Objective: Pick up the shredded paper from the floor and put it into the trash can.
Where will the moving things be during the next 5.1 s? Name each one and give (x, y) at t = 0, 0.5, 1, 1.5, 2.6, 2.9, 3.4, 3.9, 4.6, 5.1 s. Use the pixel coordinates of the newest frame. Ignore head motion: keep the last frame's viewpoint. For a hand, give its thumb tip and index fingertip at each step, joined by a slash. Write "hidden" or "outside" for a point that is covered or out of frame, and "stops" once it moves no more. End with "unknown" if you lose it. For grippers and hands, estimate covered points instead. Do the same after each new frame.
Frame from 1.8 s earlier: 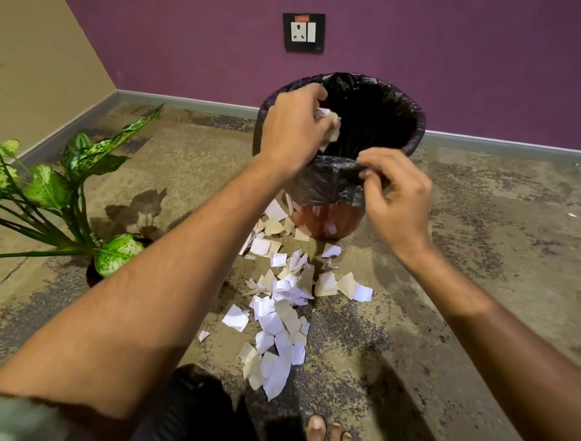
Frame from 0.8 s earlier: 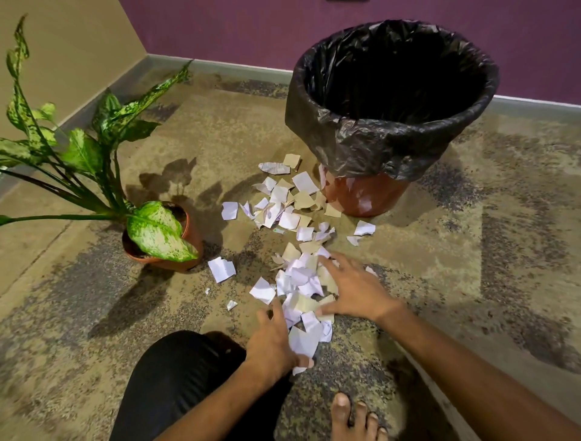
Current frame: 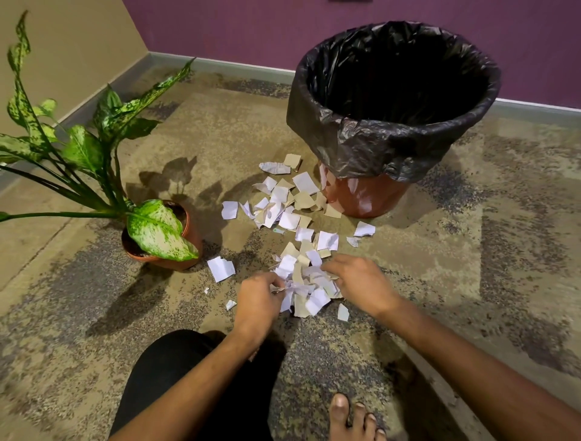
bunch of white and tan paper scraps: (327, 277) (385, 119) (389, 114) hidden hidden hidden hidden hidden hidden hidden
small bunch of paper scraps: (281, 287) (286, 209) (339, 104) hidden hidden hidden hidden hidden hidden hidden
bunch of white and tan paper scraps: (304, 296) (304, 296) (304, 296) (304, 296) (301, 257) (326, 255) (317, 276) (274, 291) (306, 271) (344, 103)
left hand: (284, 287)/(283, 284) (295, 208)/(297, 202) (326, 107)/(340, 95) (377, 135)/(352, 58) (251, 304)/(233, 279) (256, 298)/(269, 273) (249, 299)/(240, 273) (254, 290)/(252, 272) (253, 281)/(259, 280) (283, 236)/(286, 230)
right hand: (345, 274)/(319, 262) (400, 123)/(380, 102) (399, 101)/(387, 58) (409, 169)/(393, 146) (301, 296)/(292, 274) (326, 282)/(322, 263) (328, 316)/(304, 270) (277, 306)/(259, 274) (312, 266)/(305, 264) (347, 98)/(340, 94)

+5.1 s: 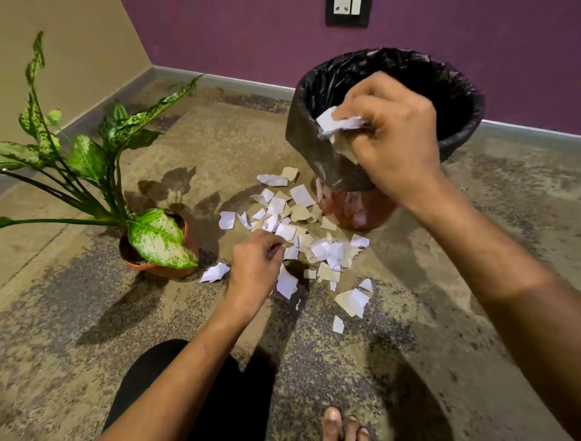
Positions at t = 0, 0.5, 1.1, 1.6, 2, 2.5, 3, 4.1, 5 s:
bunch of white and tan paper scraps: (340, 127) (367, 128) hidden hidden hidden hidden hidden hidden hidden
few white paper scraps: (286, 282) (286, 282) (286, 282) (286, 282) (286, 282) (286, 282) (295, 285) (280, 202) hidden
few small paper scraps: hidden hidden hidden hidden hidden (310, 274) (310, 295) (330, 174) hidden
left hand: (280, 247)/(282, 241) (341, 113)/(346, 104) (273, 236)/(279, 224) (224, 368)/(217, 338) (227, 343)/(223, 332) (266, 296)/(266, 300) (296, 294)/(289, 263) (293, 200)/(298, 199) (376, 99)/(375, 73)
right hand: (343, 119)/(336, 116) (376, 116)/(386, 76) (311, 289)/(305, 275) (283, 312)/(274, 303) (281, 304)/(272, 289) (314, 268)/(308, 269) (302, 313)/(298, 267) (339, 162)/(334, 164) (387, 157)/(378, 150)

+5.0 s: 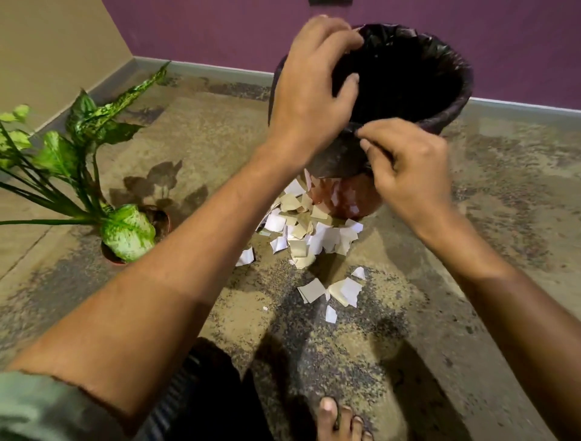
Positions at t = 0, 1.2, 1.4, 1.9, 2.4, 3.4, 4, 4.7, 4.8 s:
cluster of tan and white paper scraps: (341, 291) (311, 305) (323, 313) (350, 289) (344, 298) (376, 96) hidden hidden hidden
left hand: (355, 74)/(353, 44) (264, 300)/(275, 301) (269, 304)/(280, 303) (303, 311)/(314, 303) (310, 324)/(316, 319) (341, 106)/(345, 103) (305, 219)/(319, 195) (292, 292)/(297, 280) (297, 290)/(302, 281)
right hand: (370, 137)/(360, 130) (323, 300)/(300, 295) (328, 295)/(310, 299) (346, 308)/(339, 269) (344, 303)/(333, 286) (362, 109)/(365, 61) (365, 246)/(357, 244) (352, 288)/(338, 288) (353, 286)/(340, 291)

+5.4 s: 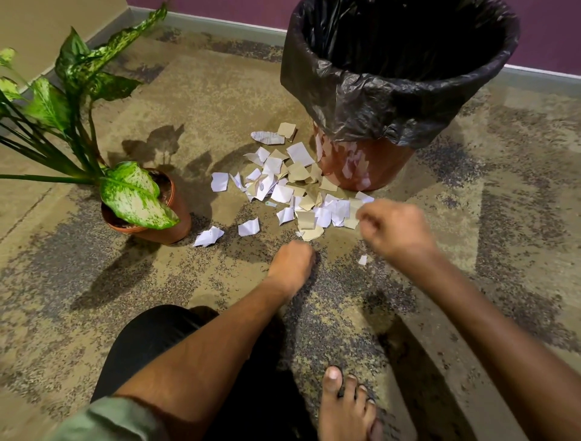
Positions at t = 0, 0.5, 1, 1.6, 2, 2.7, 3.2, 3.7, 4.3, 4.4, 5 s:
tiny white paper scrap: (363, 260) (363, 260) (363, 260) (357, 249) (415, 48) hidden hidden hidden hidden hidden hidden
bunch of mostly white paper scraps: (332, 213) (332, 213) (332, 213) (332, 213) (332, 213) (332, 213) (300, 228) (315, 239) (376, 44) (395, 23) (415, 26)
small bunch of paper scraps: hidden hidden hidden hidden (232, 229) (236, 227) (279, 230) (281, 238) (273, 238) (273, 236) (309, 96)
left hand: (306, 257)/(309, 263) (354, 132)/(355, 133) (356, 40)/outside (253, 205)/(242, 179) (247, 239)/(210, 214) (264, 239)/(228, 213) (287, 248)/(283, 210) (275, 238)/(279, 231) (267, 246)/(270, 238) (266, 246)/(269, 239) (309, 115)/(309, 102)
right hand: (363, 218)/(357, 220) (438, 22)/(420, 17) (382, 212)/(375, 209) (360, 244)/(355, 243) (426, 29)/(421, 40) (326, 247)/(343, 196) (319, 243)/(297, 224) (335, 246)/(313, 232) (398, 48)/(386, 37) (408, 30)/(399, 16) (398, 11)/(402, 2)

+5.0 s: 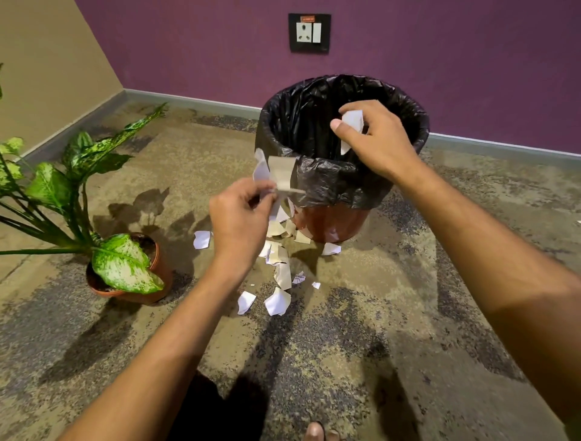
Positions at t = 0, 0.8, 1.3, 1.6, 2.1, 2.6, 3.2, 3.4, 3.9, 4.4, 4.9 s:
small bunch of paper scraps: (274, 177) (308, 141) hidden hidden hidden hidden hidden hidden hidden hidden hidden
small wad of paper scraps: hidden (286, 275) (286, 275) (286, 275) (274, 275) (300, 295) (300, 312) (304, 304) (316, 297) (318, 283) (340, 137)
small stack of paper scraps: (277, 302) (277, 302) (277, 302) (277, 302) (267, 305) (271, 311) (287, 327) (288, 327) (290, 328) (290, 293) (309, 135)
left hand: (275, 192)/(275, 182) (310, 114)/(316, 88) (265, 188)/(256, 166) (274, 303)/(244, 264) (276, 315)/(259, 282) (278, 317)/(276, 291) (287, 321)/(283, 309) (283, 320)/(280, 315) (281, 324)/(297, 302) (280, 287)/(284, 286) (291, 129)/(296, 127)
right hand: (336, 119)/(340, 110) (325, 235)/(321, 223) (315, 285)/(329, 253) (289, 284)/(304, 247) (280, 294)/(272, 276) (312, 290)/(300, 267) (297, 314)/(294, 309) (307, 303)/(304, 298) (326, 296)/(312, 282) (331, 277)/(315, 271) (357, 133)/(338, 120)

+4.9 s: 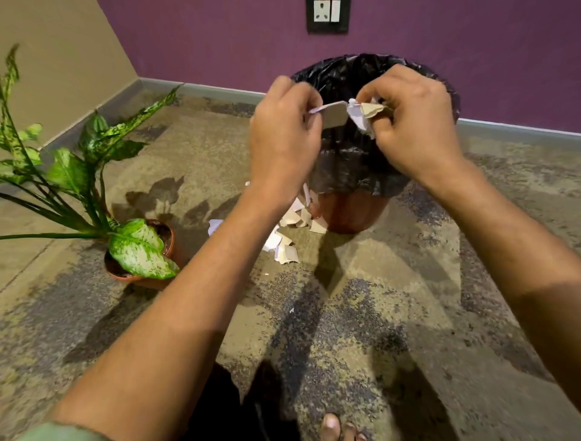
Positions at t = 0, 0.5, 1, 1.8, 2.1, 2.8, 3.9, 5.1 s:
bunch of mostly tan paper scraps: (289, 217) (289, 217) (289, 217) (285, 228) (286, 238) (295, 201) hidden hidden
bunch of white paper scraps: (266, 236) (266, 236) (266, 236) (268, 238) (269, 240) (282, 223) (338, 107) hidden
left hand: (311, 108)/(316, 106) (313, 164)/(318, 140) (262, 266)/(247, 245) (260, 251)/(266, 227) (265, 249)/(269, 239) (266, 228)/(269, 221) (328, 106)/(327, 95) (261, 279)/(262, 262)
right hand: (382, 112)/(362, 98) (374, 122)/(372, 95) (294, 261)/(300, 229) (284, 256)/(280, 226) (299, 252)/(284, 240) (315, 214)/(305, 202) (365, 124)/(394, 63) (286, 310)/(280, 297)

